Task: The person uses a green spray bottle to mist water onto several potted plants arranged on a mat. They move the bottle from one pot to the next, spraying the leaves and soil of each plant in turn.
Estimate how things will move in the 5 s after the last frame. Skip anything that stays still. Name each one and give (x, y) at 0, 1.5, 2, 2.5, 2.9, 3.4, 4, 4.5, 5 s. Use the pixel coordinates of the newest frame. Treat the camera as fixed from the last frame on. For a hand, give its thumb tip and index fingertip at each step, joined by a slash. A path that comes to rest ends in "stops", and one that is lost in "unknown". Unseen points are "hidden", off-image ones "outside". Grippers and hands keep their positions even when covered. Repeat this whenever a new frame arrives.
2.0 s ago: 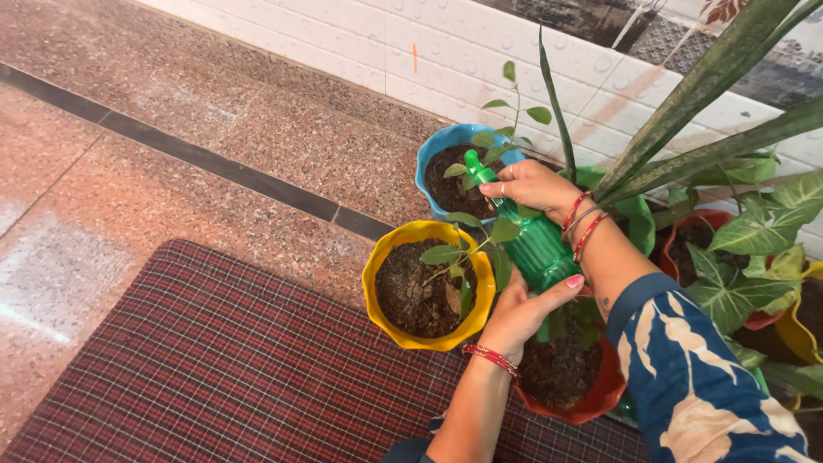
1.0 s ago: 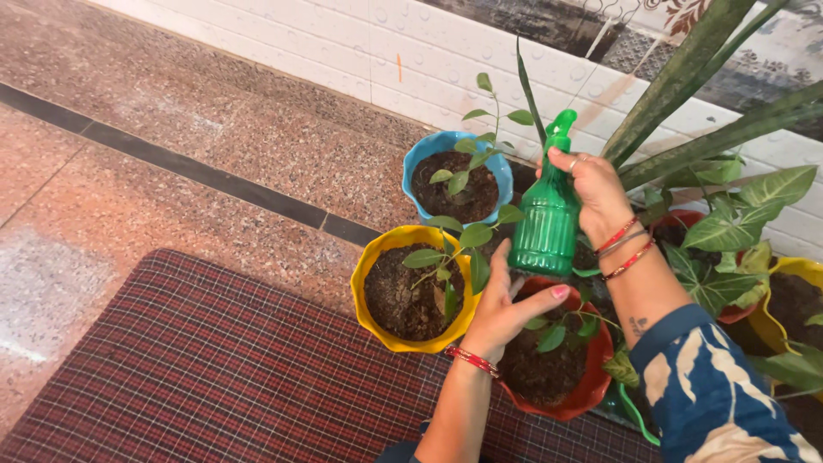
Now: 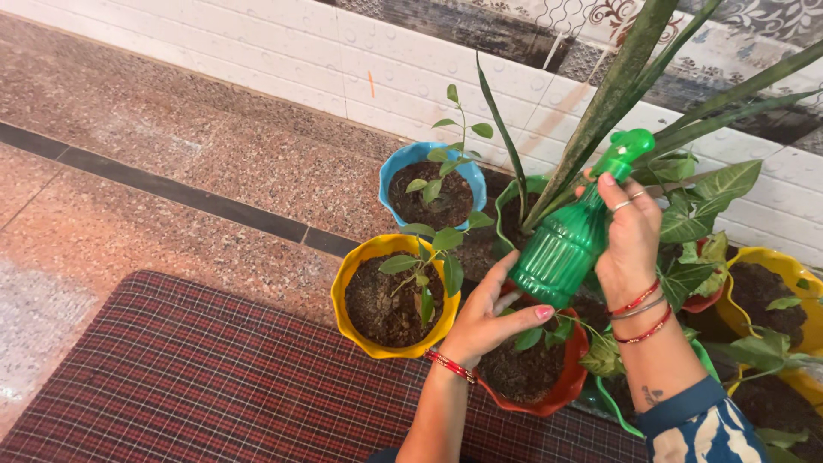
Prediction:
green spray bottle: (576, 231) (637, 228) (630, 252) (638, 236) (657, 324) (786, 427) outside outside outside
left hand: (544, 315)/(517, 255) (604, 365)/(586, 274) (615, 372)/(589, 279) (615, 373)/(591, 279) (607, 350)/(580, 265) (552, 304)/(553, 292) outside outside outside
right hand: (605, 178)/(599, 173) (658, 170)/(640, 170) (652, 195)/(635, 195) (645, 182)/(629, 189) (625, 256)/(607, 261) (811, 361)/(767, 321) outside outside/(747, 444) (786, 413)/(763, 413)

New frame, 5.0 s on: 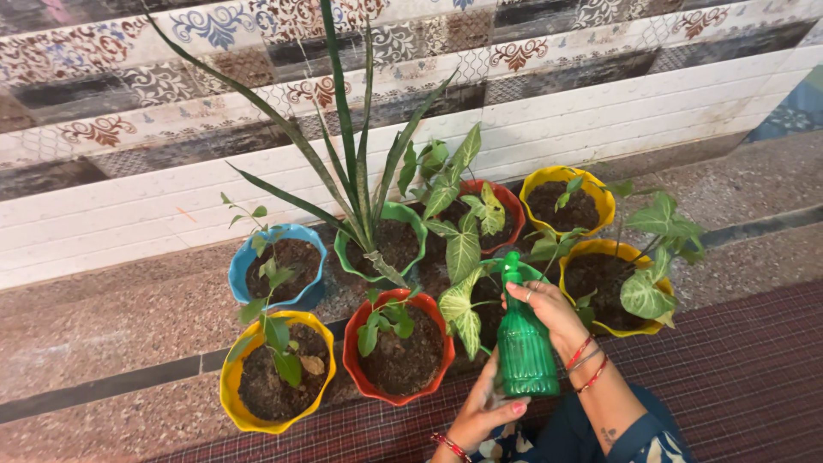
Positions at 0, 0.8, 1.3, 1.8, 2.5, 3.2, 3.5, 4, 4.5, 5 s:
green spray bottle: (523, 336) (562, 380) (582, 391) (544, 408) (534, 355) (627, 361) (651, 360) (695, 323) (732, 302) (743, 283)
left hand: (522, 408)/(503, 343) (528, 415)/(536, 396) (534, 434)/(549, 396) (527, 421)/(520, 417) (494, 398)/(509, 365) (604, 431)/(584, 365) (644, 412)/(603, 345) (706, 382)/(640, 315) (750, 394)/(674, 311) (767, 398)/(681, 313)
right hand: (510, 286)/(507, 293) (556, 325)/(549, 315) (596, 339)/(589, 334) (533, 352)/(526, 347) (530, 307)/(522, 309) (654, 311)/(644, 306) (693, 318)/(676, 311) (735, 282)/(716, 278) (763, 252)/(738, 248) (761, 225)/(733, 221)

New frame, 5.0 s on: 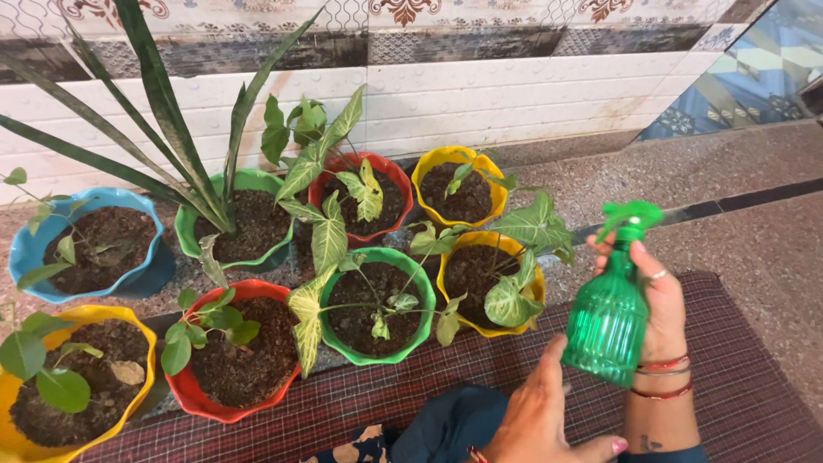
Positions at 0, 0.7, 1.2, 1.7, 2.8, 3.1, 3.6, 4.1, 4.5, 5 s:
green spray bottle: (612, 306) (590, 230) (568, 172) (548, 162) (518, 151) (496, 178) (478, 189) (417, 196) (390, 217) (346, 219)
left hand: (614, 447)/(548, 338) (633, 360)/(549, 261) (597, 274)/(527, 205) (556, 236)/(507, 183) (513, 248)/(474, 186) (495, 239)/(462, 207) (466, 245)/(447, 207) (449, 281)/(393, 230) (408, 326)/(380, 271) (339, 349)/(332, 278)
right hand: (636, 246)/(611, 236) (565, 172)/(550, 185) (539, 129)/(525, 149) (518, 124)/(503, 142) (472, 107)/(472, 128) (452, 144)/(458, 162) (434, 157)/(444, 174) (368, 155)/(372, 169) (340, 170)/(344, 186) (299, 167)/(304, 181)

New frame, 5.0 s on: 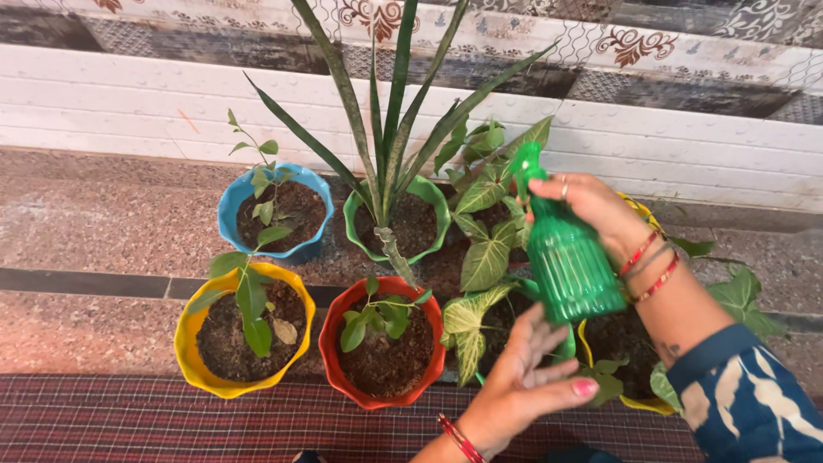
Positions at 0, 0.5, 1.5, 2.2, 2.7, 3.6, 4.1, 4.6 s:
green spray bottle: (563, 250) (554, 222) (531, 170) (505, 181) (473, 207) (580, 346) (581, 407) (581, 378)
left hand: (581, 387)/(543, 304) (521, 351)/(522, 281) (503, 269)/(498, 213) (486, 289)/(469, 230) (451, 262)/(442, 241) (594, 432)/(594, 396) outside (548, 456)/(541, 402)
right hand: (532, 188)/(527, 202) (540, 161)/(532, 173) (504, 118)/(501, 135) (464, 136)/(467, 151) (430, 168)/(442, 182) (535, 275)/(529, 268) (558, 332)/(545, 327) (574, 310)/(565, 315)

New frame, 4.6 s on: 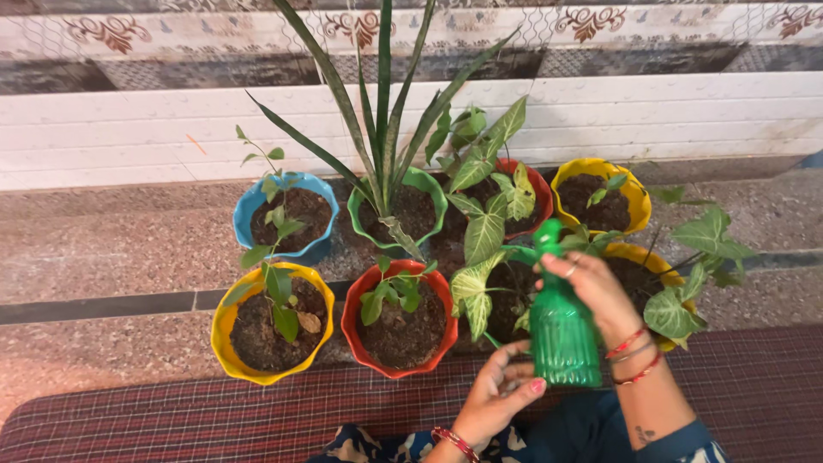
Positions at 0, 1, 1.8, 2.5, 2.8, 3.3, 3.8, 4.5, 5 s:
green spray bottle: (561, 318) (610, 404) (546, 423) (468, 397) (445, 410) (402, 398) (418, 395) (405, 414) (409, 417)
left hand: (539, 385)/(530, 345) (546, 441)/(564, 430) (530, 454)/(503, 451) (451, 418)/(443, 403) (426, 439)/(412, 423) (384, 424)/(381, 415) (396, 422)/(384, 417) (392, 452)/(352, 431) (401, 449)/(368, 427)
right hand: (547, 261)/(541, 267) (616, 336)/(602, 335) (532, 362)/(526, 358) (446, 336)/(436, 317) (424, 345)/(418, 319) (369, 343)/(365, 324) (406, 336)/(400, 326) (393, 357)/(387, 344) (386, 365)/(385, 354)

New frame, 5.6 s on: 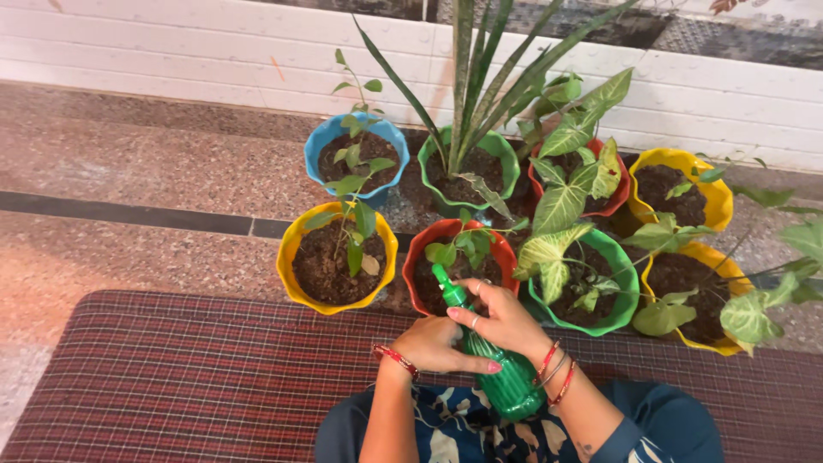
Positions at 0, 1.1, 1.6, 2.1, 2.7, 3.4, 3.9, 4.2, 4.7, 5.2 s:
green spray bottle: (494, 355) (409, 239) (382, 243) (414, 273) (421, 296) (397, 206) (360, 195) (357, 184) (364, 173) (370, 166)
left hand: (492, 376)/(459, 352) (399, 279)/(386, 253) (360, 265)/(360, 255) (398, 295)/(385, 280) (406, 306)/(374, 314) (397, 241)/(385, 219) (383, 231)/(368, 211) (383, 232)/(364, 203) (383, 233)/(362, 204) (385, 237)/(367, 199)
right hand: (451, 316)/(448, 290) (377, 182)/(373, 186) (330, 191)/(334, 202) (381, 210)/(373, 213) (389, 234)/(381, 247) (373, 163)/(371, 162) (330, 164)/(338, 170) (328, 152)/(331, 154) (335, 135)/(339, 137) (342, 126)/(348, 124)

